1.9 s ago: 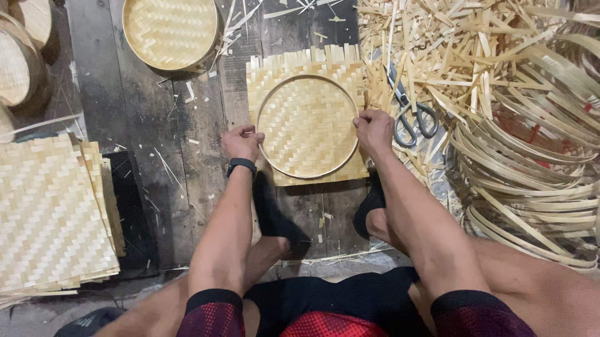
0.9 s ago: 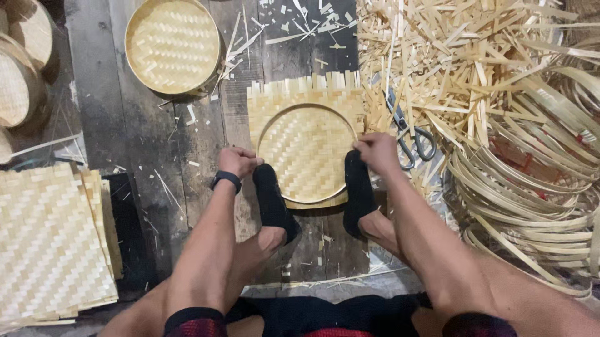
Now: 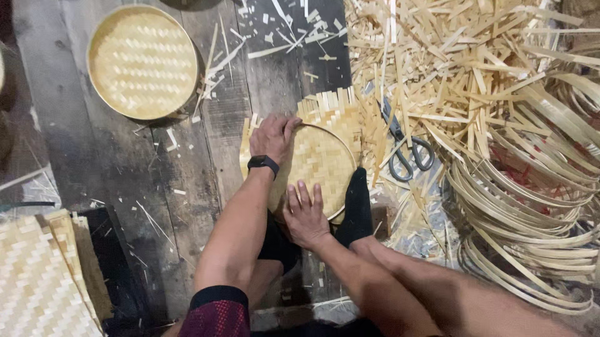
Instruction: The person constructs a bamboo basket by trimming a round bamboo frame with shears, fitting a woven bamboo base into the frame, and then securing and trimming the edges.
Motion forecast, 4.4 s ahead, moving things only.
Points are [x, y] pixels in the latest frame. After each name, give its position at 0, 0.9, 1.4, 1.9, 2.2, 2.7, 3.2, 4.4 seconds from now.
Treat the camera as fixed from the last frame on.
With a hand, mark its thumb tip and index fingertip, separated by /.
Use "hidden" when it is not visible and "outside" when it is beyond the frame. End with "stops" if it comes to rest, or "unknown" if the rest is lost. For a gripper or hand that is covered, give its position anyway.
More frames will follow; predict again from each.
round bamboo hoop: [310, 174] [305, 180] [307, 178] [305, 183] [307, 184] [307, 183] [306, 180] [297, 186]
woven bamboo basket base: [308, 167] [307, 176] [309, 175] [307, 181] [306, 183] [304, 184] [306, 179] [299, 188]
left hand: [298, 124]/[292, 125] [304, 119]/[295, 130] [302, 118]/[295, 127] [303, 120]/[296, 129] [284, 115]/[280, 106] [256, 142]/[261, 154] [259, 137]/[262, 155] [248, 177]/[245, 175]
right hand: [287, 221]/[287, 202] [319, 130]/[318, 128] [335, 133]/[338, 142] [334, 128]/[335, 139] [291, 124]/[295, 117] [259, 135]/[285, 144] [289, 231]/[277, 202] [340, 184]/[347, 168]

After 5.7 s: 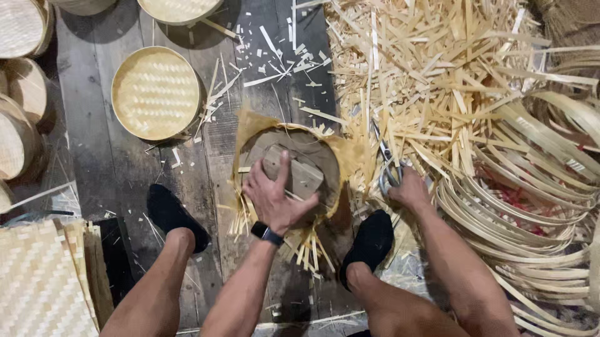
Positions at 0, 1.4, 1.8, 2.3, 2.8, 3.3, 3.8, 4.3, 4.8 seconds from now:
round bamboo hoop: [288, 175] [307, 189] [308, 189] [305, 188] [303, 192] [300, 192] stops
woven bamboo basket base: [288, 178] [307, 189] [308, 189] [305, 188] [301, 194] [297, 191] stops
round wooden mold: [290, 174] [307, 189] [308, 188] [306, 187] [303, 192] [300, 191] [301, 193] stops
metal shears: [387, 160] [374, 182] [362, 179] [364, 169] [363, 171] [359, 168] [357, 170] stops
left hand: [317, 197]/[283, 156] [312, 221]/[321, 174] [334, 198]/[297, 162] [327, 206]/[305, 159] [313, 222]/[317, 171] [325, 198]/[285, 160] [325, 209]/[308, 164] [316, 220]/[320, 174] [328, 185]/[284, 163]
right hand: [393, 191]/[404, 174] [366, 193]/[379, 202] [366, 188]/[384, 179] [368, 178]/[383, 180] [366, 187]/[384, 182] [365, 180]/[377, 178] [363, 180]/[379, 171] [358, 181]/[381, 174] [357, 185]/[365, 179]

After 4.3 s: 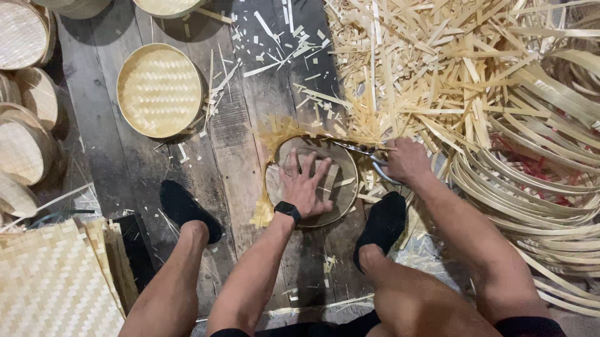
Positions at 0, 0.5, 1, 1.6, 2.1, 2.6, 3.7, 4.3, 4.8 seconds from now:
metal shears: [369, 154] [368, 156] [368, 156] [358, 150] [353, 147] [354, 151] [361, 153] [373, 160] [417, 182]
left hand: [328, 206]/[329, 159] [338, 171]/[292, 151] [339, 194]/[311, 149] [334, 211]/[338, 161] [343, 183]/[299, 151] [343, 201]/[315, 152] [328, 216]/[318, 166] [320, 216]/[303, 157] [326, 203]/[294, 153]
right hand: [370, 164]/[394, 154] [368, 168]/[377, 161] [385, 158]/[390, 153] [377, 151]/[380, 147] [368, 151]/[373, 141] [368, 153]/[372, 144] [380, 159]/[384, 158] [379, 161]/[384, 157] [413, 192]/[442, 192]

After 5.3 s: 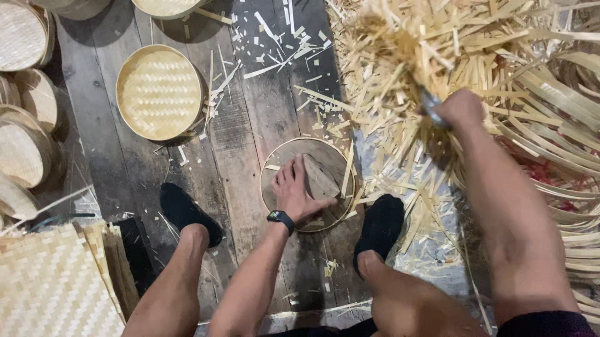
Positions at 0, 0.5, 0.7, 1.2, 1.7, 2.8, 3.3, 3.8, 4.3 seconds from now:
round bamboo hoop: [308, 184] [311, 193] [318, 198] [322, 199] [318, 190] [315, 177] [314, 168] [299, 160] [303, 149]
woven bamboo basket base: hidden hidden hidden hidden hidden hidden hidden [295, 158] [301, 146]
round wooden mold: [308, 184] [312, 195] [319, 203] [322, 203] [318, 192] [316, 175] [315, 167] [311, 158] [317, 155]
metal shears: [428, 101] [401, 133] stops
left hand: [333, 203]/[297, 156] [304, 161]/[299, 148] [308, 173]/[306, 158] [312, 173]/[312, 158] [276, 181]/[273, 178] [279, 199]/[281, 203] [314, 211]/[313, 210] [281, 201]/[274, 189] [284, 179]/[277, 157]
right hand: [424, 108]/[444, 117] [353, 176]/[356, 161] [350, 180]/[350, 169] [353, 179]/[355, 170] [361, 183]/[367, 171] [362, 174]/[361, 174] [357, 185]/[362, 187] [309, 182]/[350, 129] [313, 175]/[338, 140]

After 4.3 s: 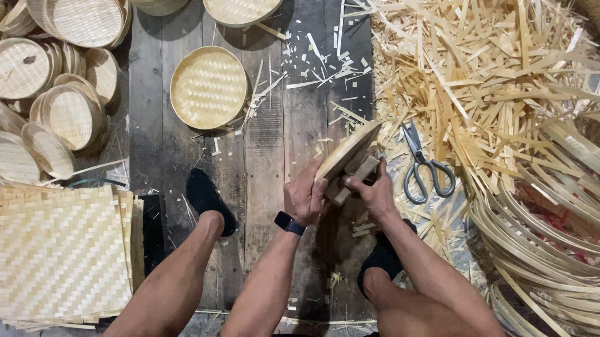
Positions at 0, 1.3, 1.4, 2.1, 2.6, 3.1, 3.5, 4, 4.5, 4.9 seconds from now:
round bamboo hoop: [345, 154] [333, 175] [335, 173] [323, 144] [204, 74] [206, 76] [216, 82] stops
woven bamboo basket base: [343, 152] [333, 175] [335, 173] [323, 144] [204, 74] [206, 76] [216, 82] stops
round wooden mold: [350, 166] hidden hidden [337, 183] stops
square woven bamboo mat: [58, 255] [58, 255] [58, 255] [58, 255] [58, 255] [58, 255] [58, 255] [70, 257] [58, 238] [222, 126]
left hand: [322, 179]/[318, 159] [290, 144]/[287, 140] [321, 161]/[314, 149] [295, 192]/[305, 182] [233, 123]/[233, 108] [232, 123]/[235, 111] [185, 151]/[178, 129] [220, 220]/[227, 199] [241, 224]/[250, 208] [255, 199]/[260, 183]
right hand: [344, 182]/[369, 157] [381, 220]/[379, 216] [380, 221]/[380, 218] [381, 221]/[381, 216] [381, 222]/[382, 218] [378, 220]/[380, 216] [380, 216]/[386, 209] [376, 208]/[381, 215] [376, 207]/[379, 210] [400, 193]/[387, 197]

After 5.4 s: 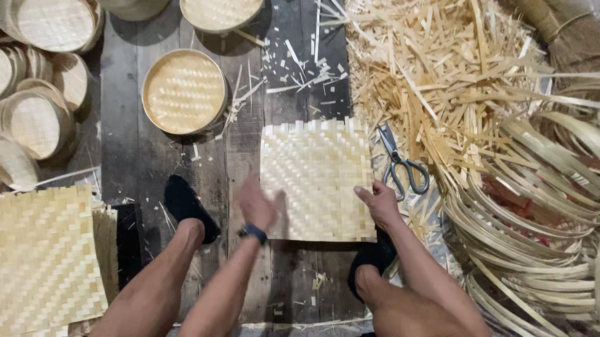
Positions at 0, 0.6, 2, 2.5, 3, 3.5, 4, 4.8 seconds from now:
square woven bamboo mat: [318, 182] [315, 180] [333, 178] stops
curved bamboo strip: hidden hidden outside [377, 236] [353, 273] [370, 298] [363, 278] [346, 244]
left hand: [272, 190]/[263, 185] [274, 191]/[260, 180] [321, 221]/[330, 183] [297, 138]/[320, 138] [278, 158]/[286, 182] [308, 180]/[319, 208] [280, 168]/[295, 197] [263, 153]/[281, 156]
right hand: [356, 190]/[362, 193] [355, 190]/[360, 189] outside [579, 151]/[544, 169] [454, 140]/[434, 173] [370, 180]/[415, 188] [430, 129]/[440, 160] [434, 141]/[435, 117]

